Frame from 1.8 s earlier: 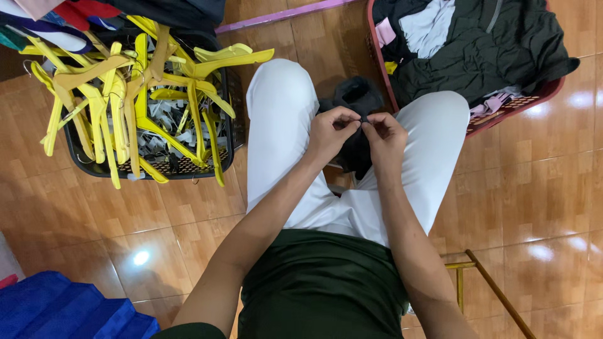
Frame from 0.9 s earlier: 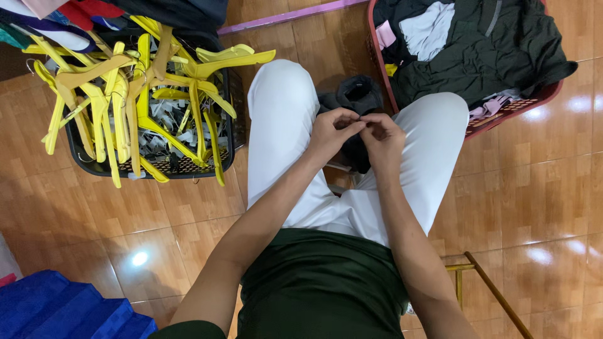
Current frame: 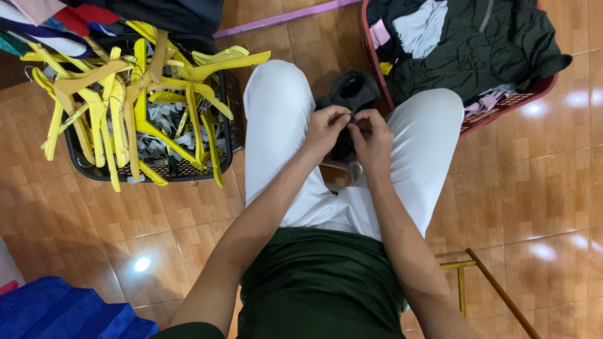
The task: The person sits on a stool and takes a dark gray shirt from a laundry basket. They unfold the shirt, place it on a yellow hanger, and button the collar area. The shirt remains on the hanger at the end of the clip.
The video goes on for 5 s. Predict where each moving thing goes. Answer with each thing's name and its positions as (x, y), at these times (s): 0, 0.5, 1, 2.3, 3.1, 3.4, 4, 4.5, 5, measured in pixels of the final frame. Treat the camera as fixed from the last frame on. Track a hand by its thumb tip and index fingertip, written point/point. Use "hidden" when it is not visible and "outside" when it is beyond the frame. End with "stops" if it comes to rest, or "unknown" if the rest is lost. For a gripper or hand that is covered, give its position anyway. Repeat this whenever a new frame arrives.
left hand: (348, 116)/(351, 114) (350, 118)/(347, 108) (357, 126)/(351, 111) (348, 120)/(339, 112) (348, 121)/(347, 120) (345, 118)/(343, 117) (346, 119)/(345, 117) (348, 119)/(348, 119) (352, 140)/(350, 138)

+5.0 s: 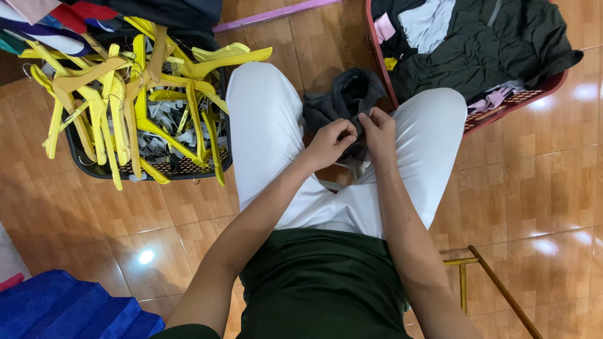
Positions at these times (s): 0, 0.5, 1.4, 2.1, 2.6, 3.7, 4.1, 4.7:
dark gray shirt: (347, 109) (345, 120) (350, 120) (345, 96) (347, 103) (349, 104) (345, 103) (344, 103)
left hand: (354, 138)/(352, 136) (342, 126)/(339, 127) (338, 113)/(339, 105) (344, 120)/(348, 101) (351, 119)/(346, 114) (344, 114)/(344, 115) stops
right hand: (361, 114)/(364, 123) (365, 114)/(357, 106) (374, 112)/(372, 111) (354, 117)/(356, 114) (352, 120)/(355, 117) (360, 115)/(363, 117) (352, 119)/(356, 118) (352, 119)/(355, 118)

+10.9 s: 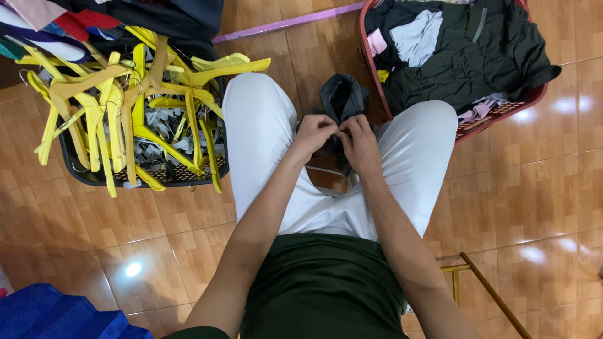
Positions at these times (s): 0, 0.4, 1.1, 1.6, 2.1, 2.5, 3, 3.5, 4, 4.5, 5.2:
left hand: (336, 127)/(337, 129) (338, 122)/(337, 125) (352, 142)/(352, 141) (337, 120)/(335, 118) (329, 112)/(330, 116) (321, 109)/(322, 109) (337, 114)/(335, 113) (350, 128)/(348, 124) (339, 115)/(337, 115) (347, 126)/(346, 123) (348, 131)/(343, 130)
right hand: (340, 132)/(343, 127) (341, 131)/(347, 128) (351, 122)/(353, 132) (356, 124)/(357, 116) (364, 116)/(363, 125) (373, 116)/(376, 117) (376, 115)/(377, 118) (358, 124)/(361, 123) (365, 117)/(368, 116) (353, 127)/(355, 121) (354, 129)/(356, 129)

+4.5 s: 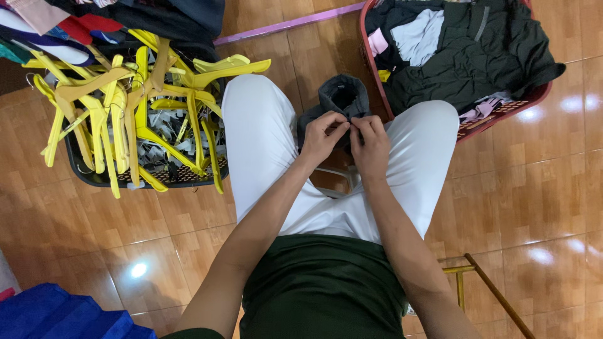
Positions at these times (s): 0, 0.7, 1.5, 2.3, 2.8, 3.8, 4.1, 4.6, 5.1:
dark gray shirt: (339, 113) (343, 119) (329, 122) (321, 151) (329, 167) (345, 122) (336, 154) (322, 187) (290, 191)
left hand: (347, 125)/(345, 123) (348, 130)/(343, 130) (317, 151)/(313, 161) (302, 180)/(296, 180) (297, 166)/(284, 142) (226, 130)/(223, 131) (250, 184)/(249, 178) (216, 208)/(209, 206) (192, 197)/(189, 196)
right hand: (353, 127)/(354, 121) (354, 129)/(357, 128) (355, 128)/(374, 116) (352, 143)/(339, 137) (334, 200)/(318, 190) (427, 115)/(409, 114) (400, 152)/(379, 163) (348, 149)/(346, 137) (244, 176)/(231, 156)

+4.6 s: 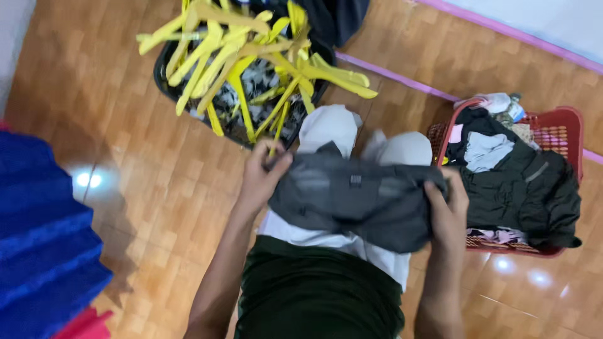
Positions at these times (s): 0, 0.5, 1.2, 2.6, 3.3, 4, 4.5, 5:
dark gray shirt: (356, 198) (325, 183) (325, 175) (325, 175) (350, 184) (358, 174) (346, 166) (348, 84)
yellow hanger: (283, 99) (283, 99) (283, 99) (306, 90) (408, 123) (441, 151) (398, 130) (398, 147)
left hand: (291, 154)/(285, 149) (258, 132)/(253, 129) (248, 134)/(246, 123) (264, 119)/(264, 109) (330, 140)/(326, 127) (333, 100)/(336, 94) (306, 89)/(307, 82) (406, 116)/(420, 108)
right hand: (427, 182)/(430, 172) (321, 145)/(325, 122) (256, 125)/(257, 111) (288, 112)/(290, 93) (419, 154)/(429, 166) (445, 174)/(445, 188) (415, 153)/(422, 168) (379, 162)/(397, 151)

